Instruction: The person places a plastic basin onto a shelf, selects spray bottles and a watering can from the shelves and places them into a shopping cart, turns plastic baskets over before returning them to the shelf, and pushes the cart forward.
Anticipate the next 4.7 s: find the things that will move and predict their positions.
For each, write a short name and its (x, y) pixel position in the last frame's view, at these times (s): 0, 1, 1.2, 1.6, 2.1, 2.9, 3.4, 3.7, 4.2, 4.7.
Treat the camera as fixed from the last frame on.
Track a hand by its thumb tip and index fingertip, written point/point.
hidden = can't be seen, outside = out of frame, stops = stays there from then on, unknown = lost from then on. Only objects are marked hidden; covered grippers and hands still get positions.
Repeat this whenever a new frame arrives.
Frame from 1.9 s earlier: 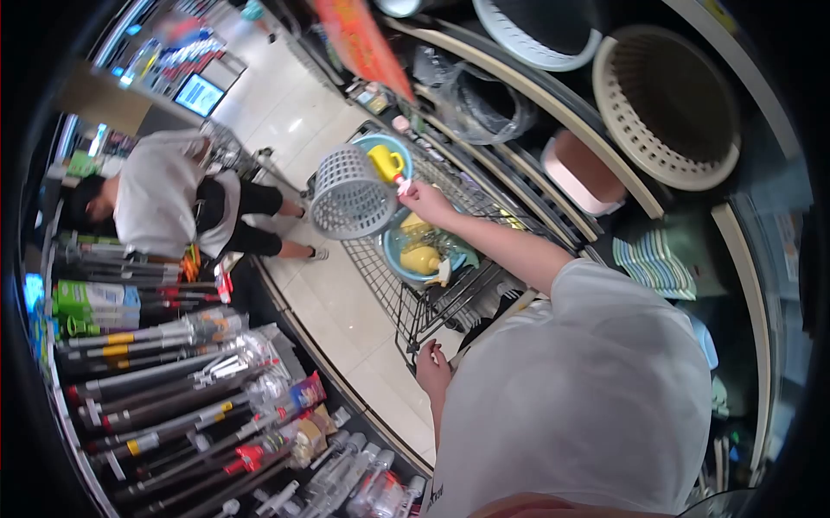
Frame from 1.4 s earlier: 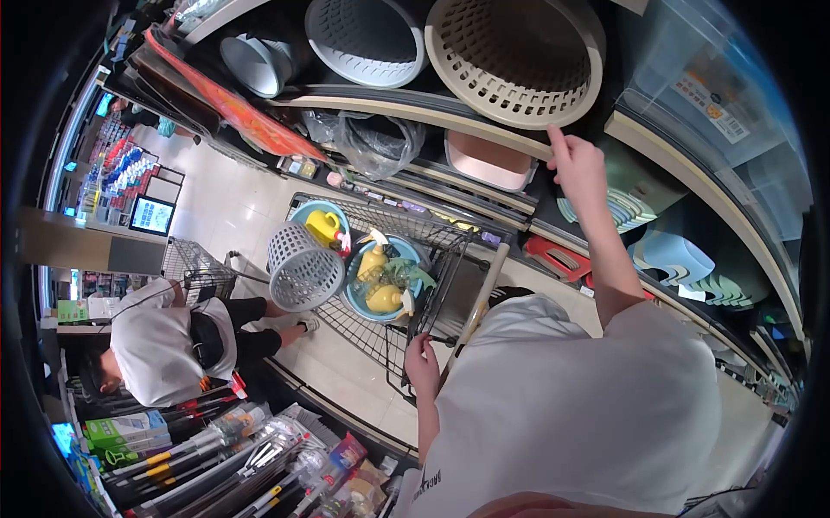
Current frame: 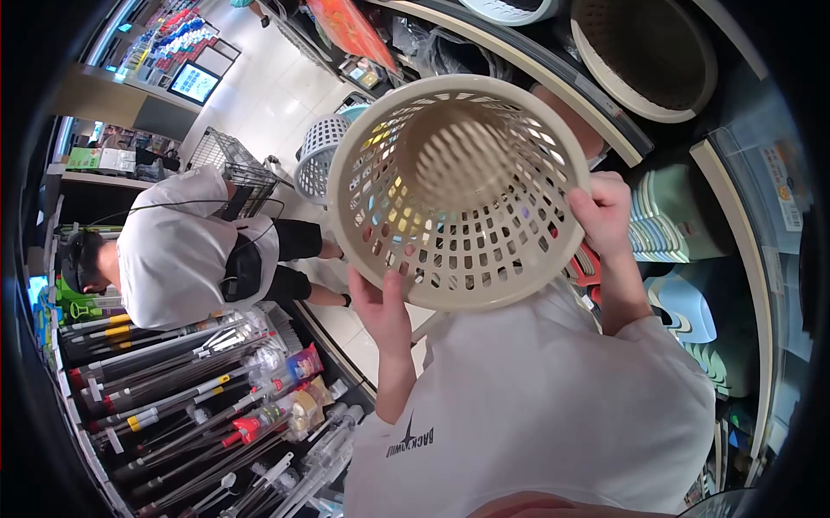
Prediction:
beige perforated plastic basket: (458, 192) (443, 165) (456, 173) (454, 173) (431, 159) (389, 138) (404, 143) (463, 65) (577, 23) (603, 36)
left hand: (392, 267)/(362, 235) (375, 274)/(319, 267) (372, 297)/(345, 277) (407, 307)/(357, 271) (377, 294)/(339, 262) (377, 255)/(382, 252) (403, 268)/(406, 265) (428, 273)/(432, 270) (439, 262)/(441, 260) (436, 268)/(439, 265)
right hand: (566, 196)/(567, 208) (546, 151)/(540, 123) (543, 147)/(531, 125) (528, 144)/(513, 130) (516, 144)/(500, 141) (437, 123)/(442, 119) (461, 147)/(467, 144) (560, 137)/(568, 134) (623, 143)/(629, 139) (636, 143)/(645, 138)

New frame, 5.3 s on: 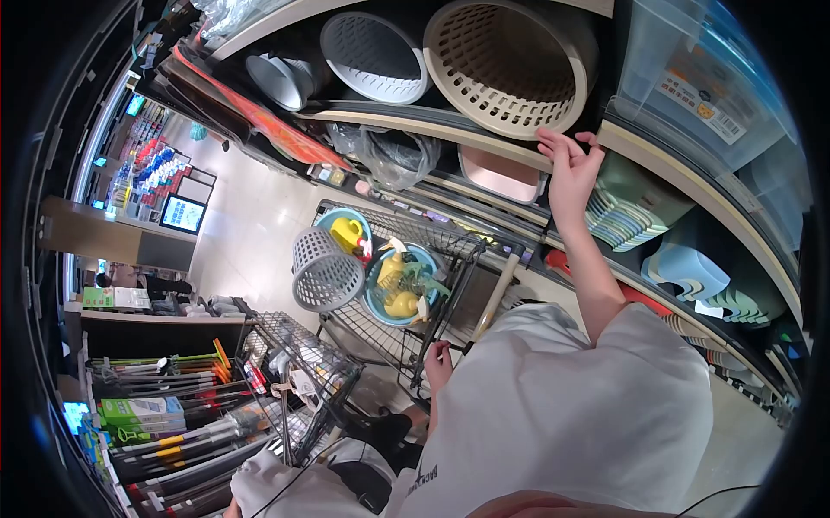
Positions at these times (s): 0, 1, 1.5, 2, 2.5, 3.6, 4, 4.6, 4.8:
beige perforated plastic basket: (506, 70) (489, 71) (498, 71) (512, 71) (510, 73) (510, 67) (508, 72) (495, 66) (495, 66)
left hand: (444, 346)/(446, 343) (421, 332)/(424, 328) (419, 328)/(423, 325) (417, 326)/(420, 322) (416, 324)/(419, 320) (478, 95)/(469, 86) (473, 93)/(457, 86) (303, 289)/(282, 287) (314, 292)/(303, 291)
right hand: (561, 137)/(572, 132) (533, 128)/(538, 136) (556, 114)/(579, 110) (578, 97)/(584, 102) (573, 90)/(578, 88) (577, 98)/(586, 91) (578, 104)/(592, 117) (551, 185)/(560, 160) (522, 200)/(520, 183)

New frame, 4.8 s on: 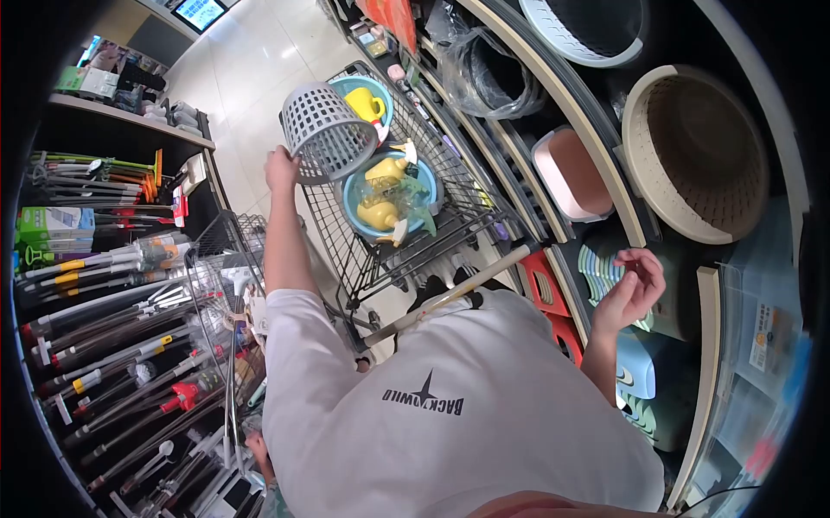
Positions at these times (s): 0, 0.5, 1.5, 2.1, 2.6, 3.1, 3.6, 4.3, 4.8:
gray perforated plastic basket: (327, 132) (312, 178) (405, 177) (370, 97) (513, 156) (469, 141) (457, 129) (452, 121) (468, 129)
left hand: (296, 158)/(284, 151) (266, 240)/(268, 244) (300, 275)/(285, 242) (320, 208)/(311, 192) (266, 167)/(270, 96) (286, 192)/(275, 101) (295, 170)/(290, 133) (310, 152)/(280, 122) (244, 128)/(248, 124)
right hand: (633, 271)/(643, 257) (484, 264)/(481, 250) (477, 194)/(464, 187) (501, 106)/(483, 84) (495, 109)/(480, 96) (489, 103)/(477, 90) (507, 119)/(488, 103) (504, 116)/(495, 105) (497, 115)/(490, 105)

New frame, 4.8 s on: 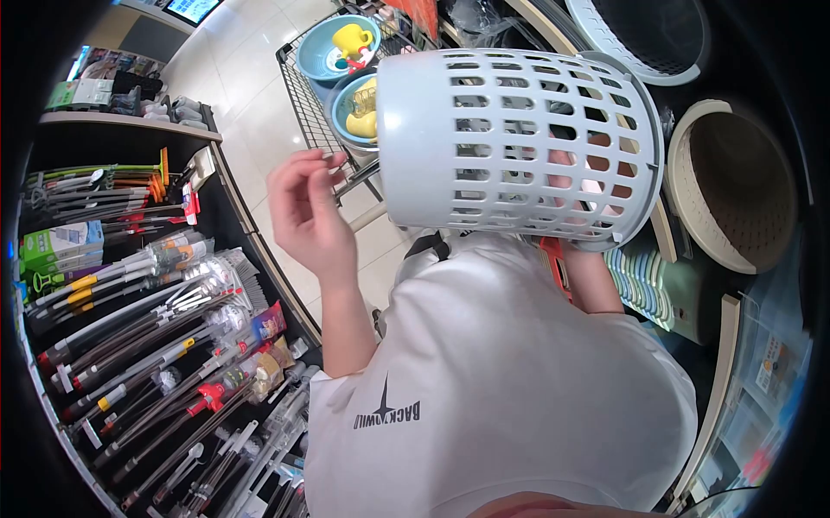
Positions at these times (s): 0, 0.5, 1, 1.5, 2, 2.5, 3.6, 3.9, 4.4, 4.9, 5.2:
gray perforated plastic basket: (519, 145) (483, 149) (489, 129) (570, 24) outside outside (651, 12) (651, 12) (651, 12) (651, 12) hidden
wire shopping cart: (350, 119) (350, 119) (350, 119) (382, 114) (378, 114) (373, 118) (340, 145) (356, 181) (409, 282) (466, 369) (476, 435)
left hand: (318, 165)/(319, 159) (360, 165)/(353, 181) (298, 174)/(292, 160) (380, 197)/(378, 207) (379, 199)/(378, 209) (381, 204)/(379, 213) (376, 215)/(372, 223) (380, 241)/(375, 248) (421, 312)/(418, 317) (464, 380)/(461, 381) (468, 423)/(465, 423)
right hand: (558, 147)/(545, 128) (547, 156)/(538, 139) (552, 135)/(546, 121) (614, 142)/(630, 132) (648, 65)/(657, 79) (655, 65)/(663, 78) (436, 170)/(445, 174) (444, 195)/(454, 199) (489, 244)/(494, 240) (522, 311)/(528, 302) (528, 362)/(536, 353)

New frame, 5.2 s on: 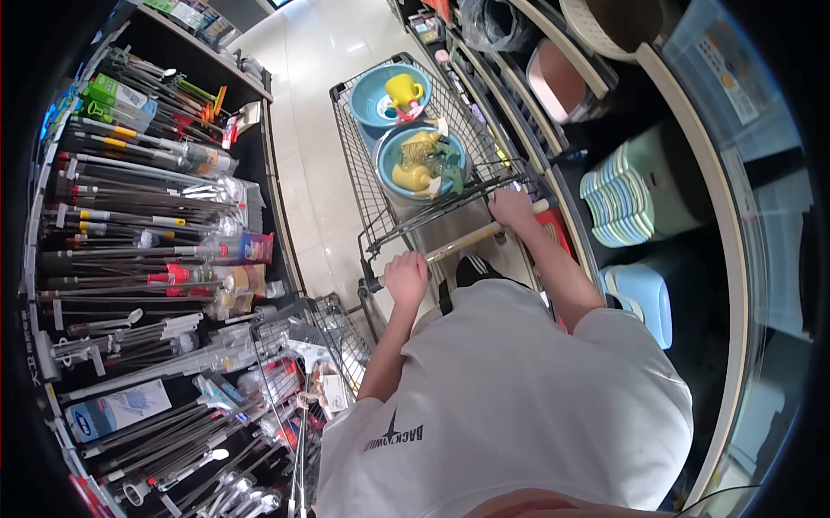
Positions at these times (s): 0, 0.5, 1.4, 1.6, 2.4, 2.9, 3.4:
wire shopping cart: (421, 166) (453, 243) (509, 357) (517, 370) (511, 445) (519, 447) (527, 458)
left hand: (421, 257)/(418, 262) (453, 327)/(450, 331) (500, 416)/(498, 418) (512, 427)/(509, 429) (490, 484)/(487, 483) (500, 485)/(498, 486) (503, 492)/(501, 492)
right hand: (491, 201)/(499, 204) (524, 269)/(528, 270) (561, 361)/(564, 353) (569, 371)/(571, 363) (555, 451)/(558, 446) (559, 454)/(561, 449) (563, 460)/(565, 455)

